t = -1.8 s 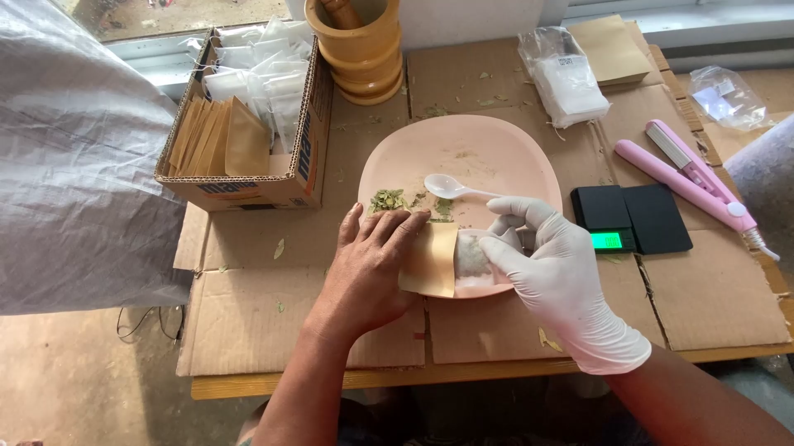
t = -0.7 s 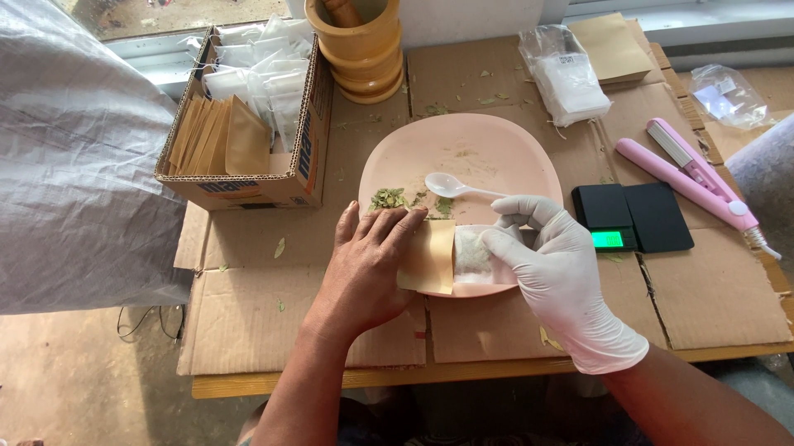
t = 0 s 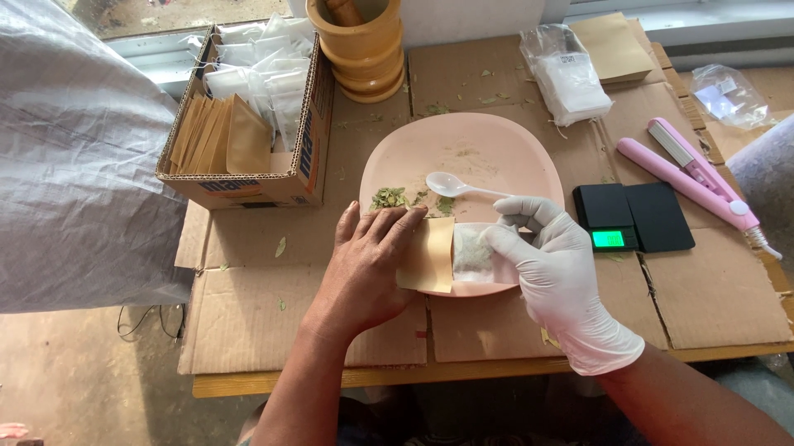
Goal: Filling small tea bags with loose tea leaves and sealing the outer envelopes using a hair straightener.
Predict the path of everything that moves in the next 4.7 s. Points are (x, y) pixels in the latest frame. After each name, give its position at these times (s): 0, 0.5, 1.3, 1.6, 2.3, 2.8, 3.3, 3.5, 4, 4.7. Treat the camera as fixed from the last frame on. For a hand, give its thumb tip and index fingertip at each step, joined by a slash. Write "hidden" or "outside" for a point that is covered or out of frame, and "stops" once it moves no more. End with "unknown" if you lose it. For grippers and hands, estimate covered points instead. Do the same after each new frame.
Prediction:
brown paper envelope: (422, 254) (422, 253) (423, 252) (420, 249) (429, 254) (430, 257) (431, 255) (423, 253) (428, 265) (430, 268)
filled white tea bag: (480, 253) (479, 253) (484, 245) (477, 254) (476, 256) (477, 261) (478, 262) (473, 259) (470, 286) (466, 290)
left hand: (412, 296)/(419, 213) (405, 294)/(421, 214) (404, 288)/(420, 211) (400, 285)/(415, 210) (411, 291)/(426, 212) (406, 292)/(426, 211) (410, 294)/(431, 214) (402, 283)/(433, 208) (418, 283)/(453, 221) (403, 290)/(455, 231)
right hand: (489, 230)/(502, 210) (488, 227)/(502, 207) (497, 220)/(513, 202) (485, 227)/(499, 211) (474, 235)/(487, 218) (470, 242)/(481, 217) (463, 247)/(474, 217) (496, 220)/(482, 199) (475, 263)/(469, 259) (473, 267)/(460, 269)

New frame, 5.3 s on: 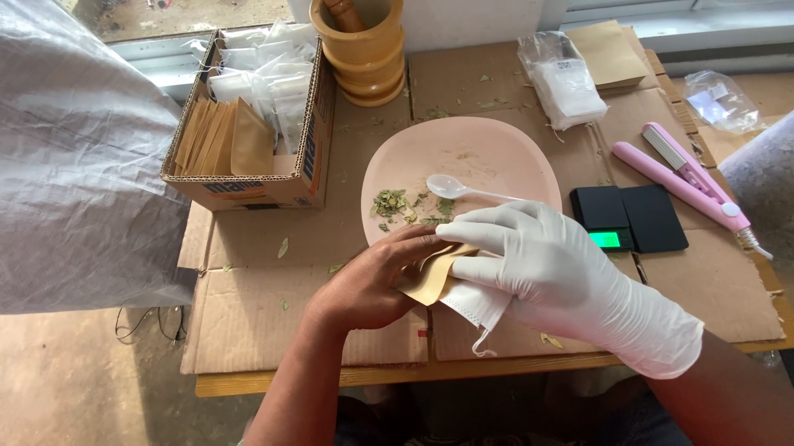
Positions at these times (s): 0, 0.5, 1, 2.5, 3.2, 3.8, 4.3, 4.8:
brown paper envelope: (433, 273) (414, 218) (393, 239) (414, 224) (406, 238) stops
filled white tea bag: (471, 300) (463, 271) (426, 295) (442, 283) (442, 293) (440, 281) (440, 277) hidden
left hand: (415, 290)/(465, 241) (369, 224)/(359, 182) (358, 216)/(360, 183) (431, 242)/(450, 201) (388, 216)/(386, 186) (376, 214)/(385, 185) (377, 213)/(387, 186) (386, 216)/(396, 186)
right hand: (462, 270)/(454, 269) (456, 248)/(452, 226) (425, 331)/(412, 249) (448, 284)/(454, 264) (438, 304)/(420, 219) (432, 303)/(433, 231) (427, 301)/(426, 234) (445, 289)/(438, 194)

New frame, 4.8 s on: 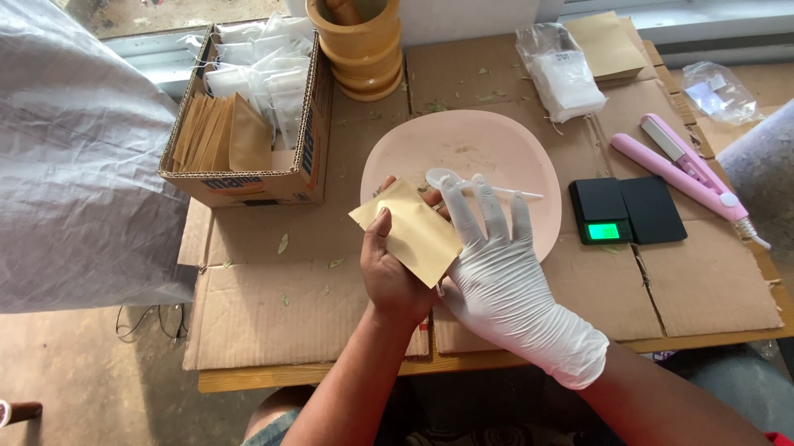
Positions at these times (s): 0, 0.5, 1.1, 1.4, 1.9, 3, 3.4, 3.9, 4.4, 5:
brown paper envelope: (408, 230) (406, 228) (407, 228) (409, 224) (410, 236) (409, 238) (408, 234) (409, 237) (409, 237) (391, 231)
left hand: (386, 210)/(395, 180) (381, 210)/(436, 198) (382, 207)/(445, 196) (388, 206)/(425, 191) (357, 200)/(377, 175) (356, 206)/(382, 183) (352, 204)/(382, 180) (353, 205)/(383, 181) (353, 204)/(384, 180) (332, 203)/(362, 179)
right hand: (445, 283)/(437, 187) (443, 274)/(436, 228) (448, 255)/(427, 204) (451, 249)/(428, 194) (449, 261)/(441, 204) (428, 285)/(451, 195) (434, 270)/(433, 245) (434, 278)/(445, 194) (436, 272)/(432, 213) (413, 268)/(413, 258)

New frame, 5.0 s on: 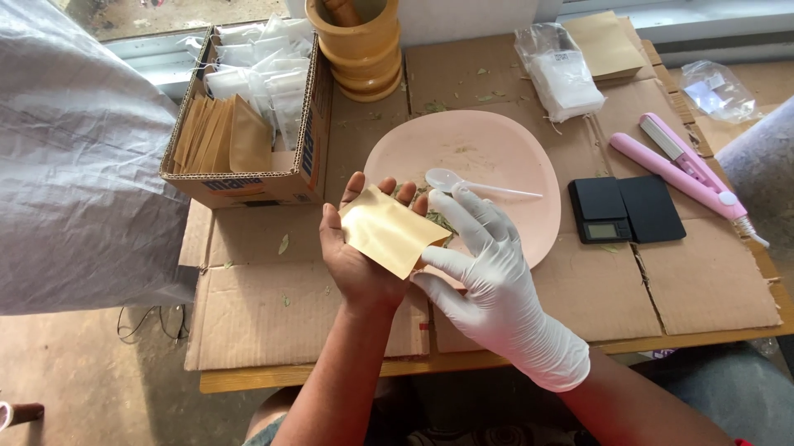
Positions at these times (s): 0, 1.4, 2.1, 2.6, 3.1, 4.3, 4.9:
brown paper envelope: (391, 230) (391, 230) (383, 229) (380, 217) (419, 195) (445, 240) (435, 241)
left hand: (332, 203)/(362, 180) (332, 206)/(361, 181) (321, 205)/(354, 181) (323, 208)/(335, 175) (381, 213)/(369, 177) (433, 222)/(435, 226) (418, 225)/(423, 226)
right hand: (413, 268)/(413, 258) (412, 280)/(407, 239) (405, 282)/(413, 252) (436, 247)/(422, 217) (464, 205)/(457, 172) (459, 217)/(464, 196) (684, 151)/(699, 120)

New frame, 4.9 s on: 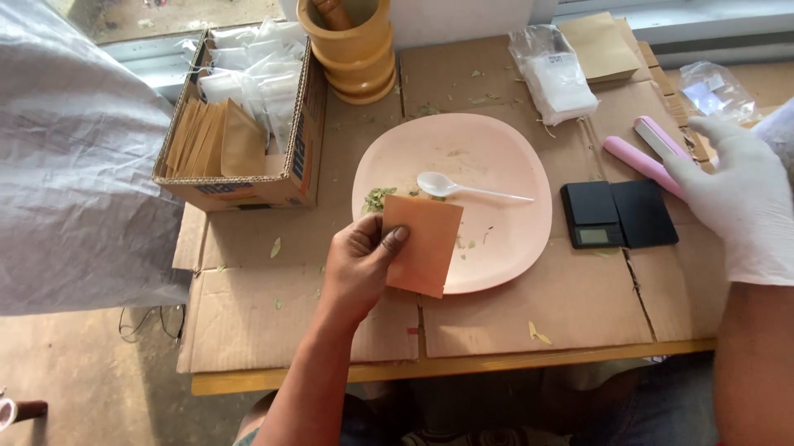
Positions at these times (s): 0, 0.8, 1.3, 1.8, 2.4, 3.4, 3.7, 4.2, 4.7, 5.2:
brown paper envelope: (421, 244) (419, 248) (444, 261) (453, 268) (456, 282) stops
pink hair straightener: (667, 170) (699, 140) (545, 229) (509, 241) stops
left hand: (403, 228)/(409, 229) (400, 229)/(409, 234) (425, 243)/(427, 258) (437, 254)/(444, 256) (443, 259)/(453, 246) (443, 258)/(449, 263) (445, 258)/(450, 261) (445, 258)/(447, 268) stops
right hand: (672, 154)/(689, 122) (701, 175)/(694, 135) (530, 274)/(493, 200) (494, 281)/(489, 224) (488, 279)/(483, 239) (489, 276)/(483, 241) (490, 274)/(482, 241) (491, 275)/(484, 238) (490, 275)/(483, 239) (491, 273)/(487, 250)

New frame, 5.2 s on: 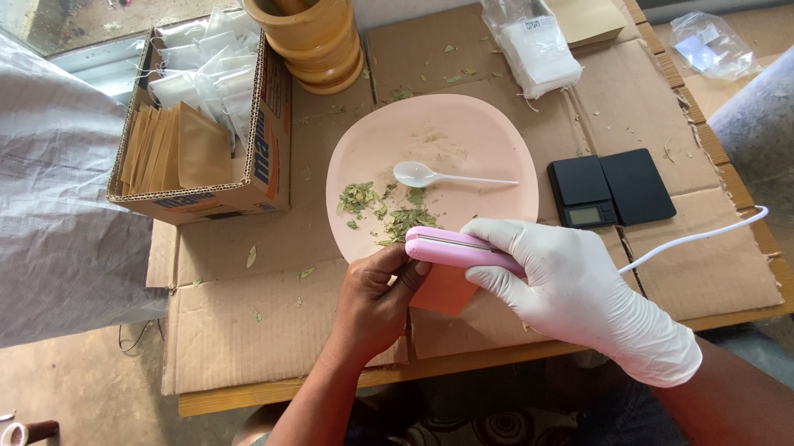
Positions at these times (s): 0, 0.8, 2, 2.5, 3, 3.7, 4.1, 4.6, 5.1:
brown paper envelope: (443, 284) (443, 288) (445, 287) (451, 266) stops
pink hair straightener: (478, 253) (475, 256) (475, 254) (490, 233) (494, 230) (494, 231) (490, 237) stops
left hand: (424, 263)/(428, 272) (423, 265)/(422, 237) (427, 264)/(425, 237) (434, 276)/(436, 266) (435, 276)/(420, 288) (438, 278)/(426, 288) (434, 276)/(437, 263) (436, 277)/(439, 265) (435, 277)/(432, 279)
right hand: (472, 274)/(467, 248) (469, 276)/(465, 248) (466, 272)/(464, 235) (481, 250)/(482, 229) (483, 245)/(489, 231) (484, 247)/(482, 237) (481, 252)/(475, 234) (481, 255)/(475, 232) (478, 254)/(480, 242)

